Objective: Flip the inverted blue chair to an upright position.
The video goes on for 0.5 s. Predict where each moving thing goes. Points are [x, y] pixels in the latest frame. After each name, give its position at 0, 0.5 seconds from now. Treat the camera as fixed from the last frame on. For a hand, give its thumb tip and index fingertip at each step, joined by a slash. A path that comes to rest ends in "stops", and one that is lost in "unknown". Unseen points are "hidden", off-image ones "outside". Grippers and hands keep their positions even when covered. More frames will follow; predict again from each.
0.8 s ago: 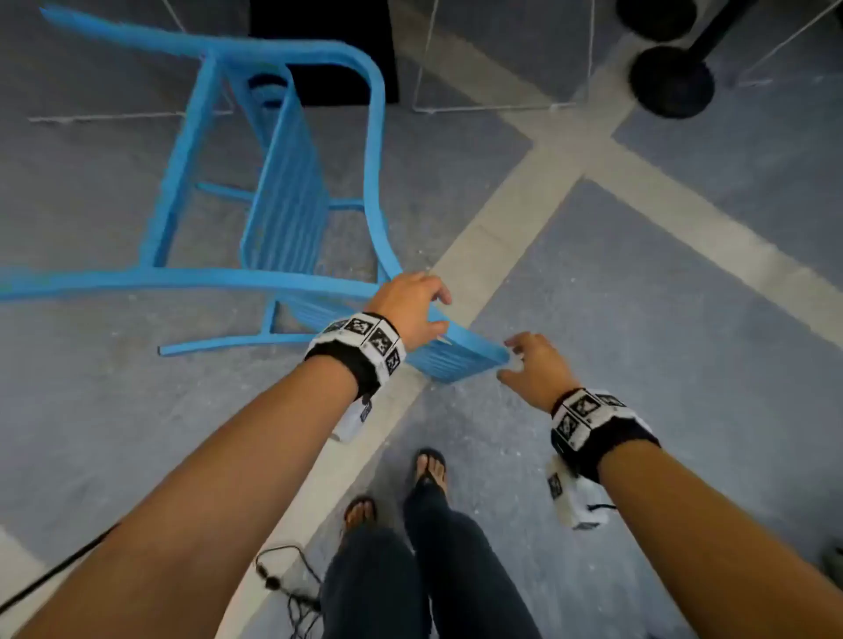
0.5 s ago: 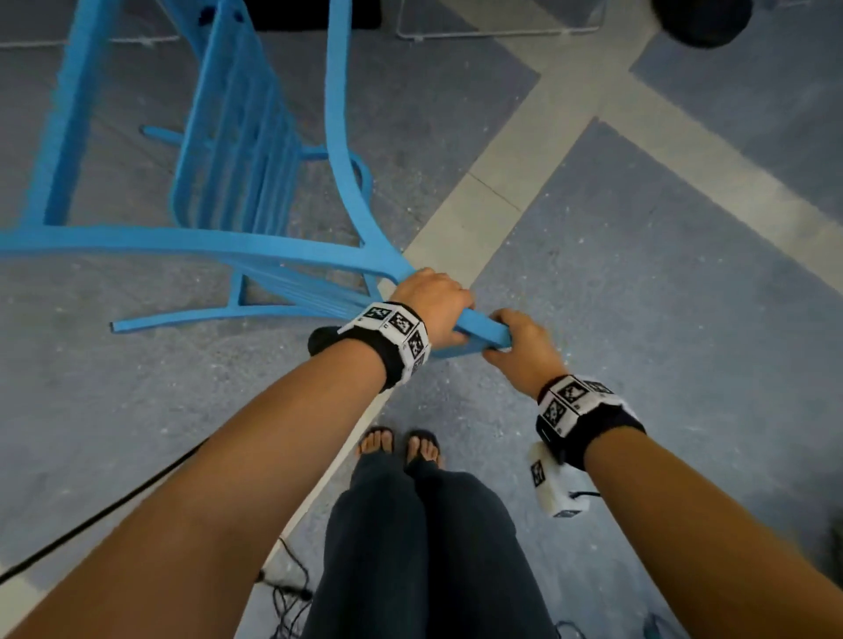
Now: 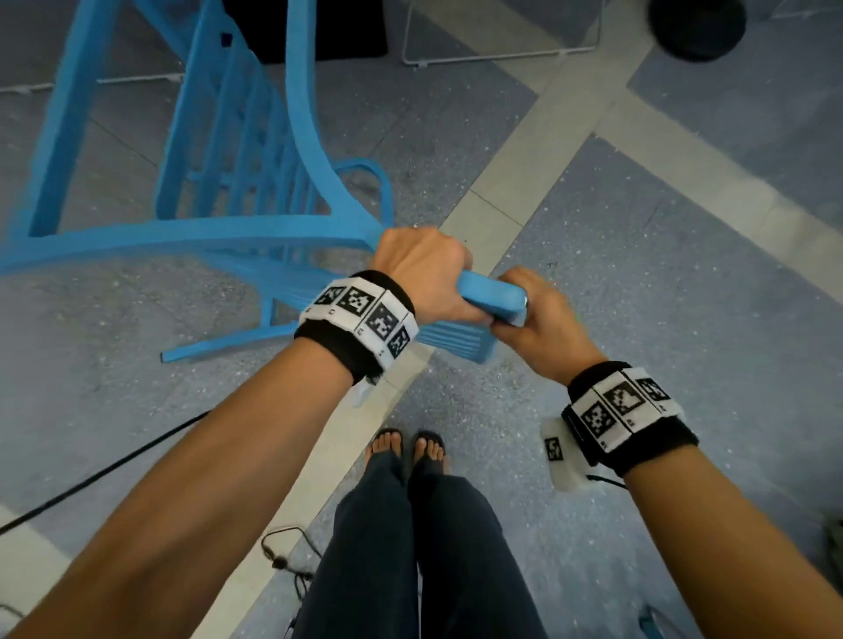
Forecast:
blue slatted chair: [244, 184] [99, 50]
left hand: [492, 317]/[450, 287] [579, 135]/[383, 144]
right hand: [487, 321]/[490, 302] [500, 298]/[549, 313]

